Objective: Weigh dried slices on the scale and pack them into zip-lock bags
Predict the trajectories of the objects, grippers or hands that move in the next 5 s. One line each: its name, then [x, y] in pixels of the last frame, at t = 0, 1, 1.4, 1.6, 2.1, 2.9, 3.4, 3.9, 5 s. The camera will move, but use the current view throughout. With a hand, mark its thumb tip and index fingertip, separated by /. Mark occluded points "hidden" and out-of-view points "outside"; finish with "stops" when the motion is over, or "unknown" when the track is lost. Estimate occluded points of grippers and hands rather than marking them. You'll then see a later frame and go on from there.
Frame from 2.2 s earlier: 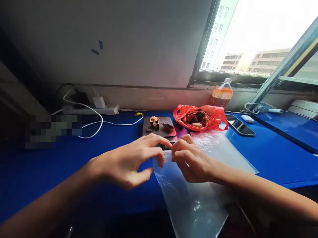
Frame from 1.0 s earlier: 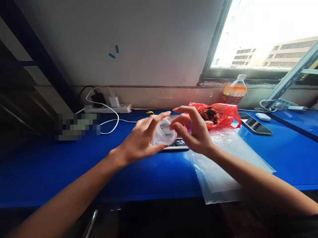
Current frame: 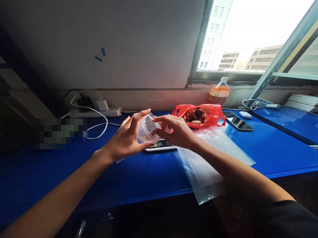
small clear zip-lock bag: [146, 132] [143, 131] [131, 127] [133, 126] [143, 132] [142, 132] [143, 128] [152, 144] [140, 131]
round pale-faced dried slice: [155, 119] [155, 119] [155, 119] [155, 119] [155, 119] [165, 120] hidden hidden hidden
left hand: [153, 144]/[151, 111] [151, 140]/[148, 111] [143, 130]/[132, 100] [144, 132]/[135, 102] [150, 139]/[147, 111] [149, 141]/[149, 112] [154, 137]/[146, 110] [149, 121]/[144, 114] [139, 113]/[127, 128]
right hand: [158, 125]/[157, 125] [160, 122]/[160, 117] [152, 139]/[150, 134] [159, 132]/[153, 132] [160, 121]/[151, 116] [166, 111]/[167, 114] [149, 133]/[151, 136] [164, 114]/[169, 116] [156, 122]/[160, 126]

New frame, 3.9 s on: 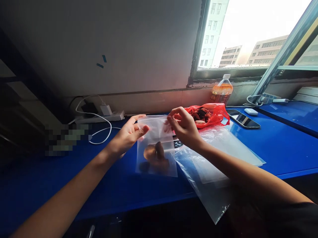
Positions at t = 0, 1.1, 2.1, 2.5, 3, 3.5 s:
small clear zip-lock bag: [157, 147] [144, 135] [161, 129] [158, 134] [158, 139] [158, 146]
left hand: [152, 125]/[146, 117] [142, 117]/[131, 132] [140, 116]/[136, 120] [139, 119]/[136, 118] [144, 123]/[141, 126] [154, 134]/[154, 139]
right hand: [167, 117]/[172, 118] [159, 124]/[163, 129] [176, 108]/[177, 111] [168, 113]/[170, 117] [171, 119]/[175, 111] [160, 134]/[152, 132]

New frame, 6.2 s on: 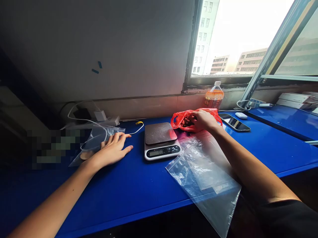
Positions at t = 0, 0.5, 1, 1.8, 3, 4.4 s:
curled tan dried slice: hidden [175, 120] [162, 135] stops
dark dried slice: hidden hidden hidden hidden [178, 121] [157, 130]
right hand: [193, 119]/[191, 119] [172, 124]/[169, 122] [162, 130]/[160, 122] [196, 122]/[192, 119] [179, 119]/[178, 115] [182, 117]/[183, 112]

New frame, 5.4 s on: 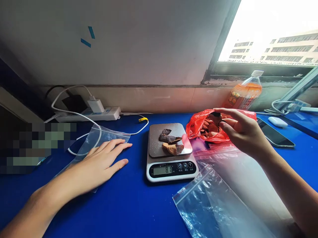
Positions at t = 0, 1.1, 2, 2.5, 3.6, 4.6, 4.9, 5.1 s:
red plastic bag of dried slices: [215, 127] [215, 127] [215, 127] [215, 127] [215, 127] [215, 127] [219, 122] [219, 121]
small brown dried slice: hidden hidden hidden hidden [215, 117] [234, 113] hidden hidden
left hand: [128, 158]/[130, 144] [119, 165]/[126, 150] [129, 158]/[131, 142] [128, 160]/[131, 143] [128, 161]/[130, 144] [169, 149]/[168, 136] [203, 121]/[203, 108] [196, 110]/[196, 106]
right hand: [219, 122]/[214, 111] [204, 134]/[201, 133] [208, 127]/[205, 123] [211, 124]/[211, 124] [225, 120]/[215, 112] [237, 114]/[232, 109] [209, 124]/[206, 127] [205, 127]/[201, 124]

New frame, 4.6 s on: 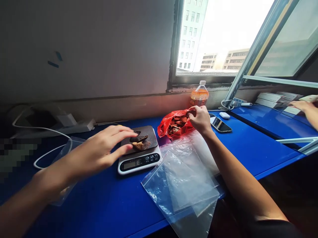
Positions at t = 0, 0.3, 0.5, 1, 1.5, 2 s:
small clear zip-lock bag: [191, 172] [191, 172] [191, 172] [191, 172] [191, 172] [194, 163]
left hand: [132, 146]/[136, 138] [166, 123]/[167, 113] [159, 115]/[160, 111] [153, 123]/[155, 118] [120, 138]/[121, 135] [155, 155]/[162, 151]
right hand: [192, 114]/[189, 111] [174, 124]/[173, 127] [172, 127]/[170, 126] [172, 126]/[168, 124] [181, 115]/[180, 114] [203, 137]/[200, 135]

